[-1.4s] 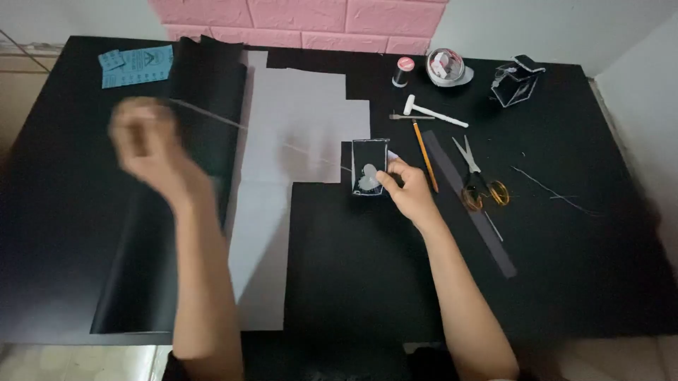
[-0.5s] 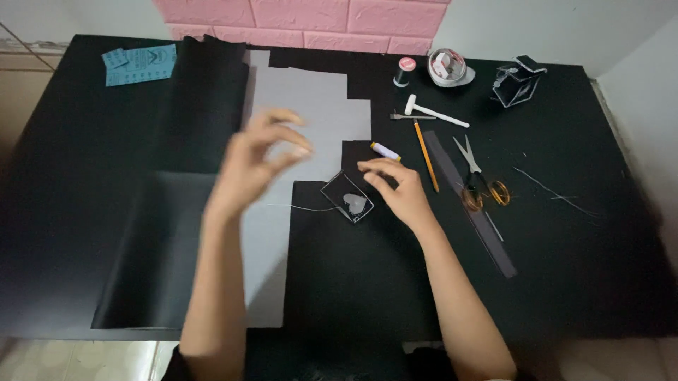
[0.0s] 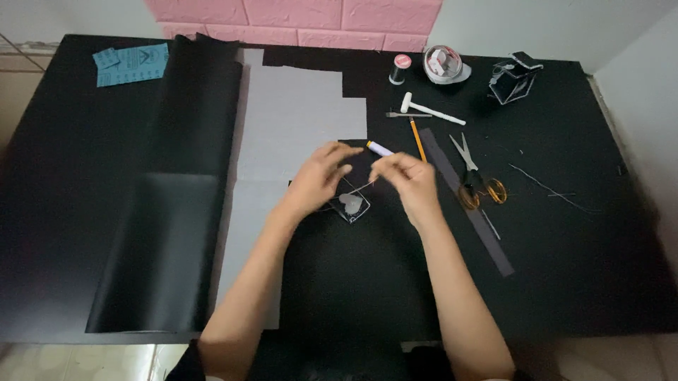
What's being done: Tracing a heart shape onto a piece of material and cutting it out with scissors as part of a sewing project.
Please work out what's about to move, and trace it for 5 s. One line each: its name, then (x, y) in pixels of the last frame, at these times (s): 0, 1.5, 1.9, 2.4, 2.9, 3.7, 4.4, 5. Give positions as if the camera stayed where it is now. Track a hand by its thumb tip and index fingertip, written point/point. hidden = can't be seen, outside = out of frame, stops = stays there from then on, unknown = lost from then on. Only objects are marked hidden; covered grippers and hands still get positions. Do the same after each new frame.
small black stitched pouch with grey heart: (347, 200) (322, 163) (323, 163) (349, 174) (352, 169) (340, 165) (330, 161) (332, 159)
needle with white thread: (362, 187) (437, 174) (370, 184) (351, 206) (353, 205) (387, 201) stops
orange-handled scissors: (475, 175) (475, 175) (475, 175) (475, 175) (475, 175) (474, 175) (500, 155) (358, 215)
left hand: (352, 168)/(363, 154) (317, 153)/(317, 158) (322, 158)/(314, 144) (342, 166)/(338, 145) (362, 188)/(341, 168) (334, 166)/(338, 165) (328, 159)/(329, 153) (339, 163)/(315, 161)
right hand: (378, 162)/(373, 167) (579, 166)/(576, 161) (411, 167)/(409, 167) (366, 174)/(365, 176) (366, 175)/(366, 177) (477, 185)/(493, 190) (491, 158)/(474, 175) (359, 221)/(363, 248)

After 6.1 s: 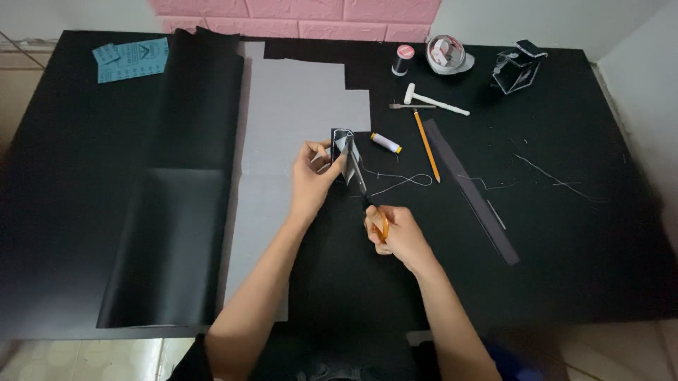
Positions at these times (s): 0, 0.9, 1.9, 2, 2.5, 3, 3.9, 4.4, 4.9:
small black stitched pouch with grey heart: (343, 155) (328, 165) (331, 164) (341, 166) (328, 136) (354, 151) (341, 154) stops
needle with white thread: (403, 181) (403, 181) (403, 181) (403, 181) (403, 181) (403, 181) (403, 181) (403, 181) (369, 180)
orange-handled scissors: (368, 200) (489, 172) stops
left hand: (344, 155)/(325, 157) (332, 153)/(314, 139) (333, 147)/(330, 146) (327, 152)/(326, 155) (316, 151)/(315, 146) (337, 161)/(341, 153) (309, 153)/(303, 137) (338, 161)/(343, 140) (363, 174)/(376, 182)
right hand: (363, 202)/(369, 231) (488, 192)/(490, 195) (343, 159)/(347, 152) (353, 155)/(352, 150) (407, 136)/(398, 137) (361, 152)/(358, 150) (385, 141)/(380, 144) (376, 148)/(374, 134) (405, 133)/(401, 124)

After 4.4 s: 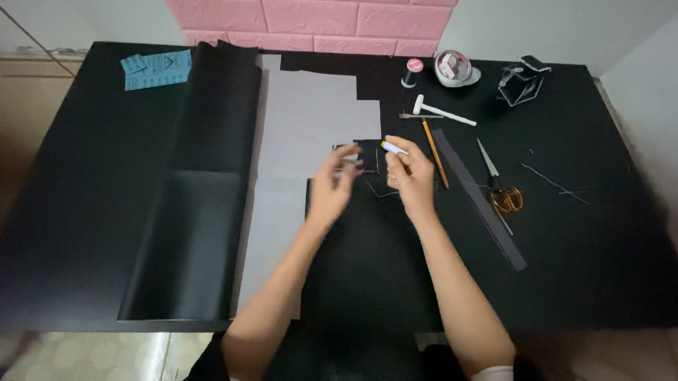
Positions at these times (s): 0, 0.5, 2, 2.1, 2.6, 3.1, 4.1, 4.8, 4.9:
needle with white thread: (386, 194) (391, 175) (376, 174) (378, 173) (385, 182) (370, 185) (377, 170) (364, 173) (361, 174)
left hand: (352, 165)/(357, 145) (375, 178)/(387, 186) (360, 185)/(363, 198) (362, 188)/(366, 202) (371, 198)/(373, 213) (356, 183)/(360, 199) (356, 182)/(359, 198) (356, 178)/(360, 193) (351, 175)/(356, 190)
right hand: (389, 153)/(386, 140) (416, 140)/(412, 131) (402, 146)/(395, 148) (404, 146)/(396, 146) (417, 140)/(410, 142) (401, 152)/(396, 143) (411, 144)/(405, 152) (381, 164)/(375, 162) (369, 174)/(366, 174)

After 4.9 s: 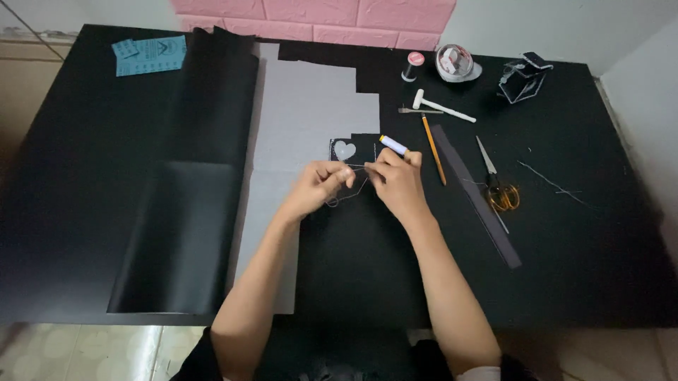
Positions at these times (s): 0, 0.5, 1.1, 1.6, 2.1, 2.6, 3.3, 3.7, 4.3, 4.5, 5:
needle with white thread: (359, 169) (361, 168) (357, 168) (353, 170) (377, 167) (475, 212) (482, 231) stops
large black leather sheet with grey backing: (246, 170) (246, 170) (246, 170) (246, 170) (246, 170) (246, 170) (246, 170) (244, 172) (248, 172) (256, 170) (263, 172)
left hand: (349, 170)/(354, 186) (338, 159)/(345, 170) (332, 157)/(338, 168) (337, 164)/(336, 174) (339, 164)/(347, 175) (374, 219)/(377, 217) (359, 231)/(355, 214) (252, 238)/(244, 208) (271, 228)/(259, 202) (282, 226)/(267, 202) (290, 225)/(276, 199)
right hand: (367, 169)/(364, 169) (369, 177)/(379, 174) (368, 175)/(383, 172) (360, 175)/(377, 177) (403, 166)/(414, 151) (577, 206)/(598, 199) (603, 210)/(618, 203) (360, 231)/(364, 197) (402, 192)/(402, 193) (561, 177)/(559, 174) (421, 150)/(424, 130)

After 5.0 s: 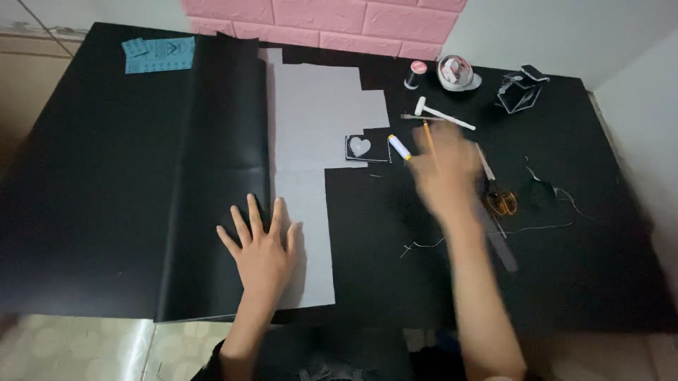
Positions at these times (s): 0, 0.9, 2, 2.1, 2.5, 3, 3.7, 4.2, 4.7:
small black stitched pouch with grey heart: (368, 148) (403, 149) stops
orange-handled scissors: (493, 184) (493, 184) (494, 183) (507, 179) (393, 182) (339, 191) (335, 165) stops
large black leather sheet with grey backing: (268, 171) (234, 191) (231, 190) (231, 190) (228, 191) stops
left hand: (293, 224)/(280, 198) (258, 251)/(238, 220) (344, 180)/(326, 160) (341, 174)/(327, 162) (338, 176)/(323, 160) (328, 169)/(321, 164) (323, 157)/(317, 161) stops
right hand: (423, 155)/(426, 135) (370, 161)/(375, 143) (497, 195)/(503, 194) (506, 190)/(507, 198) (398, 192)/(384, 205) (338, 188)/(334, 220) (328, 163)/(331, 192) stops

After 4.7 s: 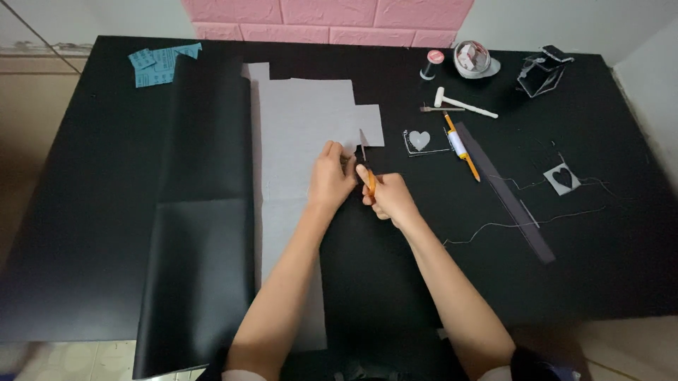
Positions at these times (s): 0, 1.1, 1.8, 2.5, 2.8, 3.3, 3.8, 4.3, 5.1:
orange-handled scissors: (366, 165) (365, 155) (366, 153) (366, 155) (366, 154) (365, 146) stops
right hand: (357, 166)/(363, 193) (353, 154)/(363, 179) (354, 153)/(363, 180) (354, 157)/(363, 182) (352, 156)/(361, 180) (352, 146)/(361, 171) stops

